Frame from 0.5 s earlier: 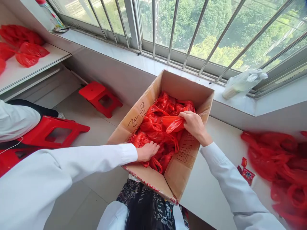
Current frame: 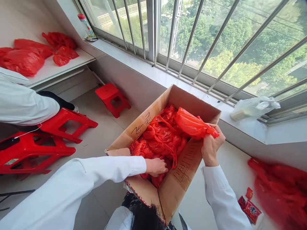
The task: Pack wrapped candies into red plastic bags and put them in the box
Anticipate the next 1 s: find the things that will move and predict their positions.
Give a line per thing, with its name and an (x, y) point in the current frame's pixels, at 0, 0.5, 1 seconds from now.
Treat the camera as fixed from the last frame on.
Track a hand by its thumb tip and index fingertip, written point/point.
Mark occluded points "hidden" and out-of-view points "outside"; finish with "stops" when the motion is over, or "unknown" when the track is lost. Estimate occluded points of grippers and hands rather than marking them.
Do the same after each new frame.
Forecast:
filled red plastic bag: (193, 125) (204, 126) (220, 122)
left hand: (165, 174)/(166, 170) (174, 151)/(176, 142) (164, 126)/(163, 122)
right hand: (206, 130)/(204, 126) (219, 128)/(223, 130) (237, 120)/(241, 122)

